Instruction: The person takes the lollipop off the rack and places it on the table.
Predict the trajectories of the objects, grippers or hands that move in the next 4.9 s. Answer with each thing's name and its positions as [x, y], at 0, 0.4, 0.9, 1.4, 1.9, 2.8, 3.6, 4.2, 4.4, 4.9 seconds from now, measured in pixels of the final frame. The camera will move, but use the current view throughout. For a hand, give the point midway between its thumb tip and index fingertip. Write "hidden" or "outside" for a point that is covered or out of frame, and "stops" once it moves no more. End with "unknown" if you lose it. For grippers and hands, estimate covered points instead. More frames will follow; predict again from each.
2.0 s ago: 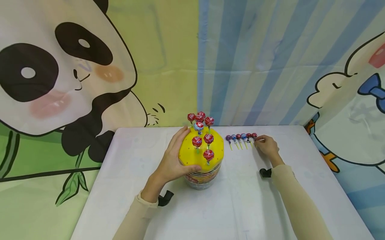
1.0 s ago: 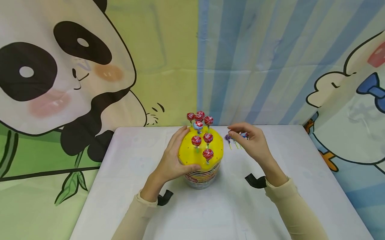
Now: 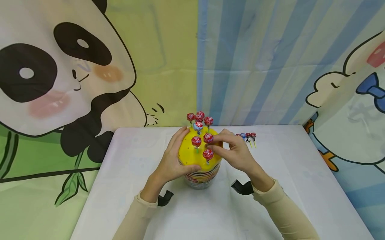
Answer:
red lollipop: [208, 139] [217, 132] [243, 126] [259, 130] [261, 135] [258, 135] stops
right hand: [208, 148] [216, 142] [242, 134] [258, 136] [262, 140] [260, 140] [239, 130] [218, 154] [212, 160] [208, 163]

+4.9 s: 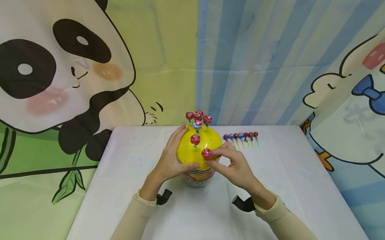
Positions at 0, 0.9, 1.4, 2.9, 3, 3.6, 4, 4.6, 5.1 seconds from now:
red lollipop: [207, 154] [227, 135] [252, 124] [261, 135] [261, 135] hidden hidden [261, 135] [261, 135]
right hand: [207, 162] [224, 142] [250, 131] [263, 139] [263, 139] [252, 123] [234, 121] [210, 128] [206, 130]

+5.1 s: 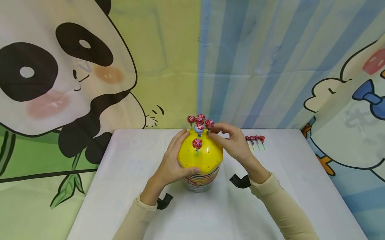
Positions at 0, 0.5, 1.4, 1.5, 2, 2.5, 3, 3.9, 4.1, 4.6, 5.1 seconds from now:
red lollipop: [209, 124] [218, 116] [233, 146] [233, 149] [231, 154] stops
red lollipop: [197, 144] [197, 144] [197, 144] [197, 144] [197, 144] [197, 144] [197, 144] [198, 144] [197, 145] [204, 140] [229, 133]
right hand: [208, 133] [213, 127] [233, 153] [233, 156] [232, 162] [232, 162] [231, 152] [198, 153] [198, 154] [202, 149] [226, 142]

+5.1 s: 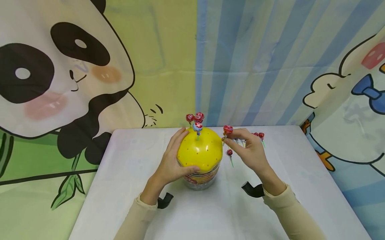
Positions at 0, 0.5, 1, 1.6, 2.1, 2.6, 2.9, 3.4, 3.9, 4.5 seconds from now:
red lollipop: [228, 131] [240, 137] [238, 148] [235, 152] stops
blue lollipop: [197, 127] [197, 127] [197, 127] [197, 127] [197, 127] [197, 127] [197, 127] [198, 128] [201, 123] [237, 126]
right hand: [225, 140] [239, 145] [239, 155] [237, 158] [238, 155] [227, 133] [212, 135] [198, 137] [201, 133] [235, 137]

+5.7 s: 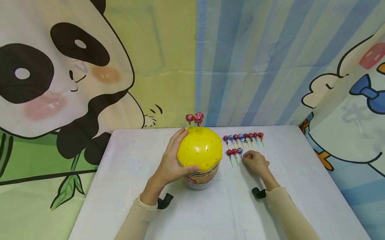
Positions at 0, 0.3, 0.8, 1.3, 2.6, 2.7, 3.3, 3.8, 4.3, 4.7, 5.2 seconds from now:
red lollipop: [200, 115] [200, 115] [200, 115] [200, 115] [201, 111] [204, 108] [233, 120] [247, 141] [246, 150] stops
right hand: [243, 159] [242, 158] [238, 141] [217, 128] [200, 119] [202, 116] [232, 128] [246, 147] [247, 156] [247, 157] [244, 142]

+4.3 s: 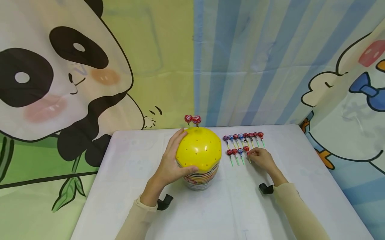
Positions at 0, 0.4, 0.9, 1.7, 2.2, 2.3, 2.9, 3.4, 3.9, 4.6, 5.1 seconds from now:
red lollipop: [197, 120] [197, 120] [197, 120] [197, 120] [196, 120] [196, 119] [219, 114] [250, 135] [254, 150] [251, 150] [251, 151]
right hand: [247, 156] [247, 157] [244, 142] [198, 126] [195, 127] [195, 127] [219, 124] [250, 141] [255, 156] [254, 156] [235, 131]

